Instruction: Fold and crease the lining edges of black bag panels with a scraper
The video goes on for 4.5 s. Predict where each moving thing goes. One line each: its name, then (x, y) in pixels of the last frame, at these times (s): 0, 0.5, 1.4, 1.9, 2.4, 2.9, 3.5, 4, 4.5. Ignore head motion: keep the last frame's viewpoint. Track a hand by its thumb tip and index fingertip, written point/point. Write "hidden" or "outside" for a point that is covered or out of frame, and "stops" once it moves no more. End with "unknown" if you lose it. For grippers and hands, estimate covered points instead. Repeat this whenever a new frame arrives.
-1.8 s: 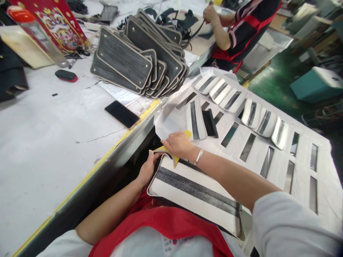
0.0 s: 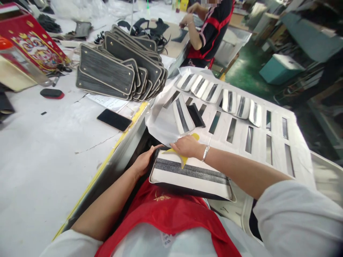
black bag with white, dark-striped base panel: (192, 175) (192, 178) (192, 179) (180, 177) (181, 177) (183, 176) (185, 176) (187, 182) (192, 180)
yellow plastic scraper: (183, 150) (182, 153) (184, 155) (163, 138) (149, 147) (181, 141) (171, 149) (176, 180) (175, 178)
left hand: (155, 146)/(164, 146) (161, 150)/(165, 147) (159, 153)/(166, 148) (159, 152)/(165, 149) (160, 144)/(164, 146) (170, 152)/(172, 150) (145, 155)/(148, 156) (151, 181)/(146, 190) (152, 178)/(147, 189)
right hand: (170, 145)/(179, 150) (171, 145)/(179, 149) (172, 148)/(177, 150) (165, 118)/(162, 137) (148, 125)/(151, 143) (188, 125)/(181, 141) (174, 136)/(172, 151) (167, 169)/(179, 170) (166, 169)/(178, 167)

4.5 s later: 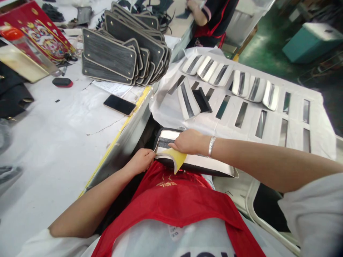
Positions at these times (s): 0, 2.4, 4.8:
black bag with white, dark-striped base panel: (194, 156) (193, 154) (200, 150)
yellow plastic scraper: (177, 156) (138, 169) (157, 165)
left hand: (156, 154)/(151, 163) (143, 137)/(157, 137) (166, 140)/(162, 129)
right hand: (169, 146)/(181, 147) (144, 168)/(139, 181) (159, 162)/(156, 174)

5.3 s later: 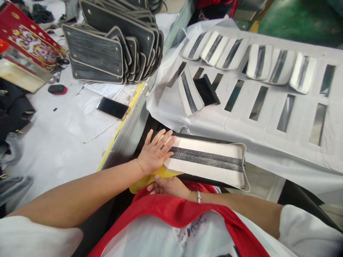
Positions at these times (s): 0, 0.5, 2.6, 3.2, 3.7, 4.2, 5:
black bag with white, dark-striped base panel: (203, 158) (203, 166) (187, 162) (195, 162) (193, 161) (196, 162) (196, 164)
yellow plastic scraper: (153, 178) (162, 182) hidden (287, 161) (255, 155) (256, 153) (258, 152)
left hand: (172, 153)/(176, 138) (181, 152)/(181, 133) (160, 142)/(162, 130) (262, 135)/(251, 146) (252, 128)/(243, 139) (245, 143)/(239, 150) (241, 145)/(231, 152)
right hand: (156, 175)/(151, 182) (165, 176)/(162, 194) unknown

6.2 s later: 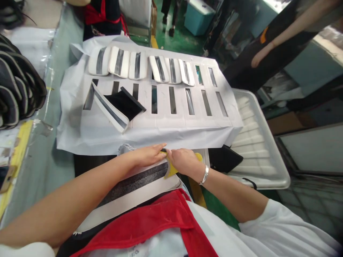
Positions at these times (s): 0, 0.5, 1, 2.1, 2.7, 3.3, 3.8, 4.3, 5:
black bag with white, dark-striped base panel: (128, 187) (124, 188) (123, 189) (125, 184) (125, 185) (118, 191) (122, 194) (122, 191) (120, 190)
yellow plastic scraper: (177, 163) (182, 156) (206, 195) (175, 139) (173, 136) (207, 197) (189, 190) (189, 189) (189, 186)
left hand: (167, 156)/(165, 145) (165, 172)/(159, 147) (164, 168)/(161, 152) (157, 152)/(160, 150) (158, 154)/(158, 152) (169, 186)/(173, 168) (166, 192)/(170, 179) (163, 189)/(169, 169) (162, 189)/(167, 166)
right hand: (167, 152)/(172, 158) (178, 150)/(179, 157) (201, 184)/(197, 183) (175, 132)/(181, 121) (168, 127)/(172, 118) (197, 193)/(197, 195) (183, 191)/(177, 183) (181, 187)/(178, 184) (177, 185)/(177, 184)

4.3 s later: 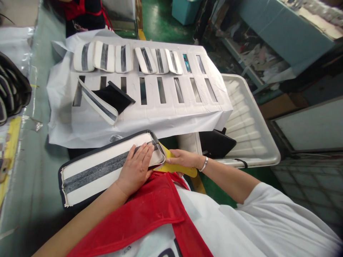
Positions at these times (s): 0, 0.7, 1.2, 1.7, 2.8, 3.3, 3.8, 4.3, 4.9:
yellow plastic scraper: (174, 163) (174, 161) (171, 163) (162, 171) (142, 181) (173, 130) (164, 134) (178, 177) (150, 171)
left hand: (151, 167)/(155, 148) (150, 167)/(152, 145) (149, 167)/(152, 146) (148, 168)/(152, 149) (137, 150)/(140, 136) (149, 164)/(149, 149) (148, 173)/(145, 152) (151, 167)/(151, 149) (129, 180)/(126, 160)
right hand: (165, 162)/(165, 162) (162, 160)/(164, 162) (159, 161)/(162, 166) (153, 164)/(152, 170) (135, 189)/(137, 192) (166, 125)/(164, 126) (152, 130)/(153, 130) (169, 173)/(171, 184) (142, 171)/(142, 180)

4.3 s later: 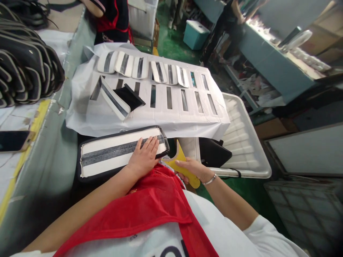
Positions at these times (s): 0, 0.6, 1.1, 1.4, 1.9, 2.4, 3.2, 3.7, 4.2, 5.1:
yellow plastic scraper: (182, 166) (157, 159) (183, 141) (168, 149) (171, 143) (180, 160) (165, 163) (155, 162) (173, 164) (177, 161)
left hand: (158, 157)/(160, 141) (138, 164)/(138, 147) (151, 165)/(154, 157) (153, 160)/(155, 156) (152, 160)/(154, 151) (154, 162)/(154, 150) (147, 159)/(154, 146) (147, 145)/(152, 137) (145, 168)/(145, 161) (139, 165)/(137, 151)
right hand: (174, 161)/(175, 172) (151, 157)/(149, 166) (174, 141)/(175, 145) (164, 155)/(168, 150) (163, 148)/(169, 145) (173, 159)/(176, 166) (160, 161)/(158, 168) (150, 157)/(150, 169) (168, 159)/(168, 168) (171, 166)/(172, 169)

